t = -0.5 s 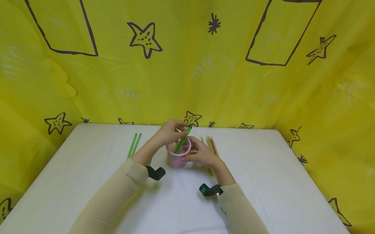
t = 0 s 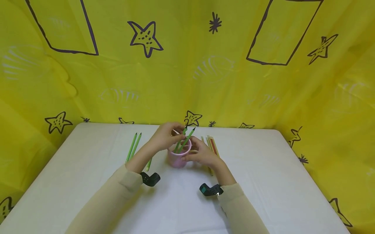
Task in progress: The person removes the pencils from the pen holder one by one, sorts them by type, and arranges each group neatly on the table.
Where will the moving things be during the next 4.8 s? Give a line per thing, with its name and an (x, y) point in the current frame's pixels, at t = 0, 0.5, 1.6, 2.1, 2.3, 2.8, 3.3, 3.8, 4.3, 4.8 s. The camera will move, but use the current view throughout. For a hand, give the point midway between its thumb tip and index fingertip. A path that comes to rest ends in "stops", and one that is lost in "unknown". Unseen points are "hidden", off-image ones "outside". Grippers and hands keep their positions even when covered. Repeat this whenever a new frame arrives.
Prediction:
green pencil: (180, 140) (177, 140) (155, 128) (145, 136) (143, 138) (141, 146) (142, 150) (144, 152) (149, 154) (149, 154)
left hand: (188, 134) (182, 132) (158, 116) (148, 121) (146, 123) (145, 130) (148, 136) (150, 138) (155, 131) (183, 130)

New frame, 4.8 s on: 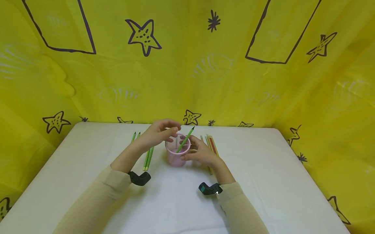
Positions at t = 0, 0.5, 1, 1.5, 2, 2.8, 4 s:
green pencil: (185, 141) (185, 141) (181, 138) (167, 128) (157, 128) (147, 136) (143, 144)
left hand: (182, 129) (195, 139) (187, 131) (167, 118) (156, 115) (146, 121) (146, 130)

